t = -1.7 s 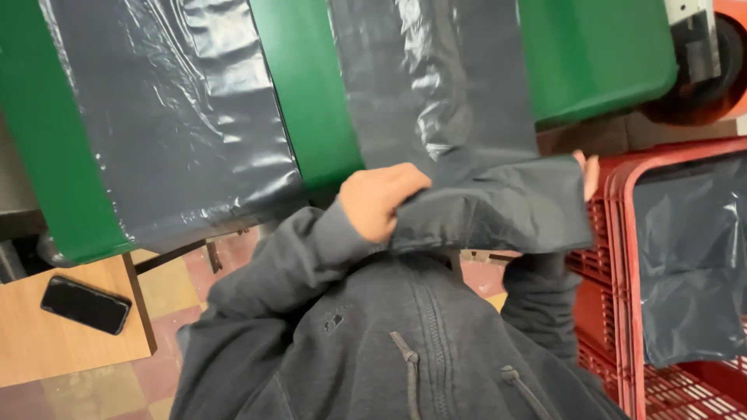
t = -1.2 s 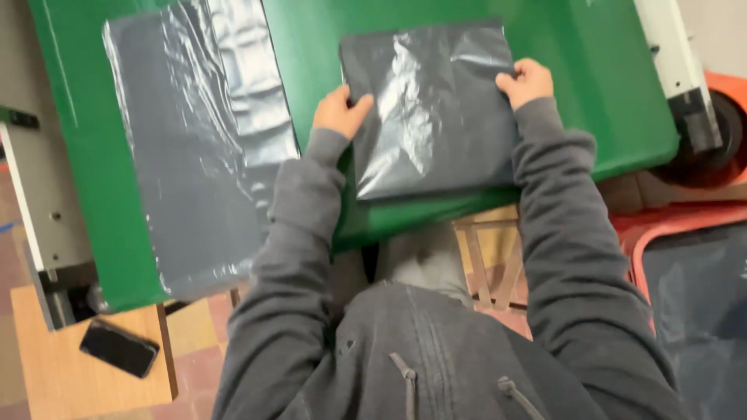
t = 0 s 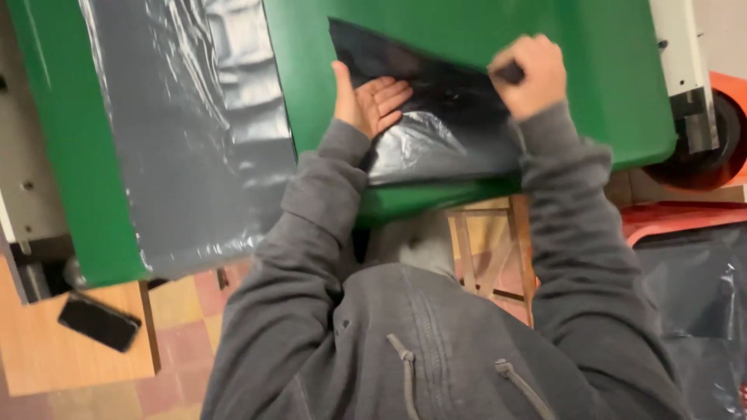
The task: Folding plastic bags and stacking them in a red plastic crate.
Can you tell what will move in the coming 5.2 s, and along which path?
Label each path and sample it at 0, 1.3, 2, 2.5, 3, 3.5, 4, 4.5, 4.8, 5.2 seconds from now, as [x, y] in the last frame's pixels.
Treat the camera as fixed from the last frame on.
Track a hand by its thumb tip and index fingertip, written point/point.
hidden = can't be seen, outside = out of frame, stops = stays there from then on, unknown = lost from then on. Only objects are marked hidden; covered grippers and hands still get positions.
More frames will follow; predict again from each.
dark gray plastic bag: [438, 111] [405, 165] [435, 155] [401, 150] stops
dark gray plastic bag: [193, 117] [193, 117] [193, 117] [228, 177] [242, 154] [252, 152] [259, 98] [260, 116] [254, 107] [246, 149]
left hand: [327, 66]/[395, 76] [374, 227]/[365, 217] [401, 138]/[386, 136] [215, 214]/[174, 188] [125, 260]/[104, 262] [103, 286]/[111, 307] [140, 119]/[130, 108] [144, 127]/[95, 93] [179, 89]/[207, 97] [72, 120]/[147, 131]
right hand: [496, 74]/[497, 74] [384, 220]/[377, 184] [454, 178]/[464, 169] [366, 239]/[366, 237] [300, 224]/[303, 228] [327, 242]/[318, 226] [289, 47]/[299, 31] [266, 49]/[267, 11] [262, 45]/[265, 13] [281, 143]/[274, 141]

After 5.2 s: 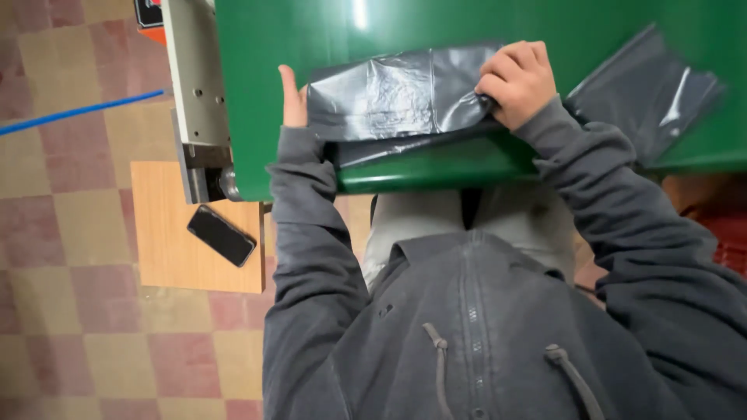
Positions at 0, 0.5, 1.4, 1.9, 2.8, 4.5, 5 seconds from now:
dark gray plastic bag: [648, 96] [648, 96] [648, 96] [648, 96] [604, 99] hidden hidden
dark gray plastic bag: [403, 99] [412, 89] [401, 112] [395, 106] [600, 83] outside hidden
left hand: [278, 72]/[331, 81] [405, 91]/[391, 49] [331, 91]/[371, 131] [373, 101]/[357, 101] [593, 46]/[576, 39] [648, 265]/[683, 249] [549, 249]/[555, 227]
right hand: [485, 87]/[482, 85] [369, 119]/[374, 70] [425, 163]/[427, 166] [415, 124]/[416, 124] [651, 90]/[698, 87] outside unknown

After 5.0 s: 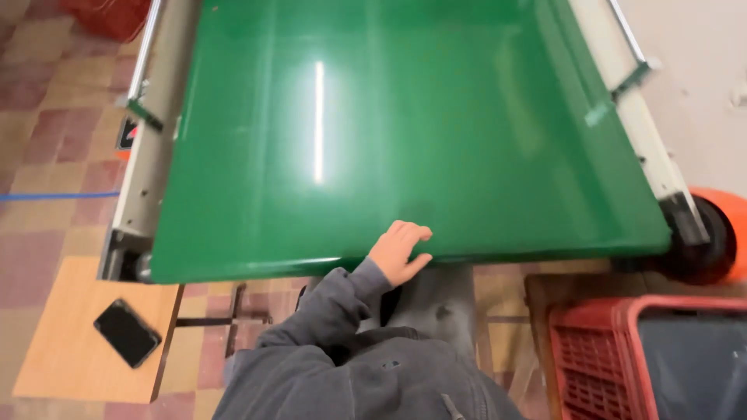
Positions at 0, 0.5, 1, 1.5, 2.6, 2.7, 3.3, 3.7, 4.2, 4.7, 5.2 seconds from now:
dark gray plastic bag: hidden hidden outside outside [480, 186] [477, 181] [480, 174] [478, 152] [430, 140] [439, 139] [443, 163]
left hand: [430, 257]/[429, 235] [293, 237]/[286, 222] [287, 254]/[285, 245] [287, 256]/[287, 250] [414, 256]/[406, 214] [432, 239]/[425, 198] [480, 240]/[483, 192] [449, 211]/[460, 199] [398, 179]/[402, 169] [382, 114]/[376, 112] [385, 119]/[378, 119]

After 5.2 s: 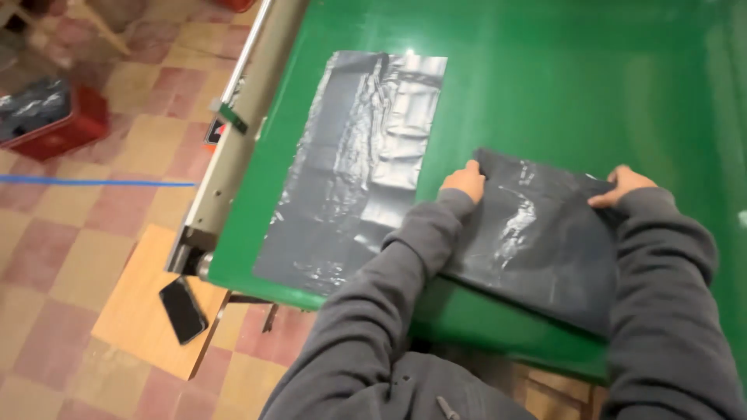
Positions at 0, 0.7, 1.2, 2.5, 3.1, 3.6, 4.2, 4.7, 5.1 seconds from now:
dark gray plastic bag: [537, 239] [541, 240] [547, 237] [575, 266] [583, 273] [550, 278] [554, 267] stops
dark gray plastic bag: [356, 169] [356, 169] [356, 169] [356, 169] [356, 169] [367, 194] [355, 204] [376, 211] [397, 186]
left hand: [480, 178]/[472, 173] [522, 196]/[501, 178] [476, 185]/[476, 175] [546, 207]/[538, 238] [544, 250]/[534, 241] [384, 309]/[365, 254] [343, 296]/[330, 255] [273, 321]/[278, 309] [299, 158]/[301, 150]
right hand: [593, 204]/[612, 183] [585, 179]/[588, 172] [590, 249]/[592, 238] [574, 306]/[576, 295] [546, 244]/[553, 239] [494, 276]/[515, 238] [360, 271]/[360, 262] [388, 337]/[380, 328] [424, 159]/[430, 152]

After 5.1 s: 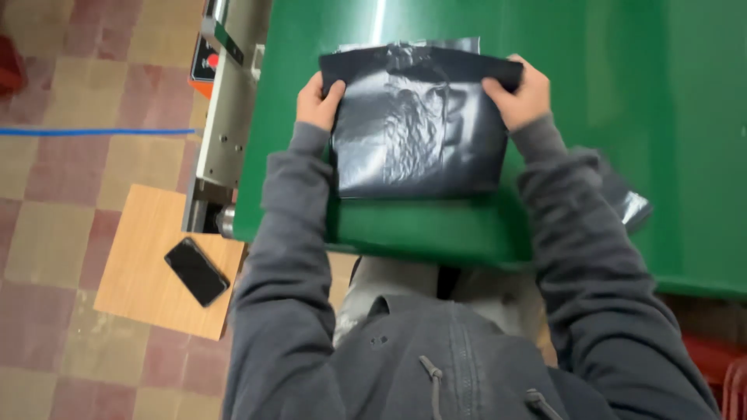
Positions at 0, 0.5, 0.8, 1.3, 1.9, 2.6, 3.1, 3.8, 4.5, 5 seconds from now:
dark gray plastic bag: [619, 196] [619, 196] [619, 196] [619, 196] [619, 196] [619, 196] [600, 205] [566, 212] [739, 409] hidden
dark gray plastic bag: [420, 123] [409, 124] [412, 121] [405, 143] [425, 156] [448, 160] [612, 197] [576, 207] outside outside
left hand: [340, 87]/[339, 77] [340, 90]/[333, 87] [353, 85]/[341, 74] [318, 107]/[352, 117] [396, 216]/[387, 209] [435, 140]/[420, 130] [609, 164]/[595, 155] [575, 187]/[557, 167] outside outside
right hand: [489, 84]/[497, 75] [453, 61]/[456, 46] [449, 68]/[452, 49] [471, 151]/[468, 145] [404, 205]/[400, 192] [464, 177]/[463, 173] [662, 210]/[714, 214] [615, 219]/[667, 205] outside outside

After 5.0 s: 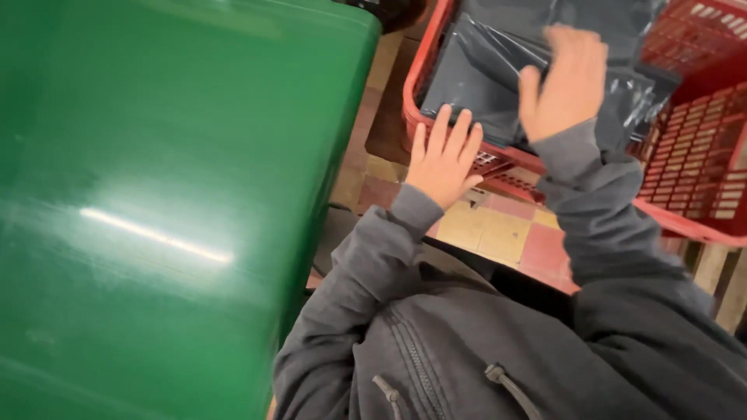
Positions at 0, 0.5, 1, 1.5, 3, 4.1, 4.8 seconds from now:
dark gray plastic bag: [502, 87] [479, 72] hidden hidden hidden hidden hidden
dark gray plastic bag: hidden hidden outside outside [135, 189] [158, 180] [162, 197]
left hand: [478, 179]/[477, 126] [473, 193]/[470, 147] [243, 351]/[254, 340] [234, 372]/[229, 368] [241, 244]/[201, 241] [104, 243]/[120, 249] [105, 255]/[65, 266]
right hand: [528, 72]/[545, 30] [455, 94]/[429, 56] [304, 211]/[287, 208] [280, 179]/[294, 167] [264, 112]/[276, 77] [119, 98]/[125, 81] [143, 114]/[125, 88]

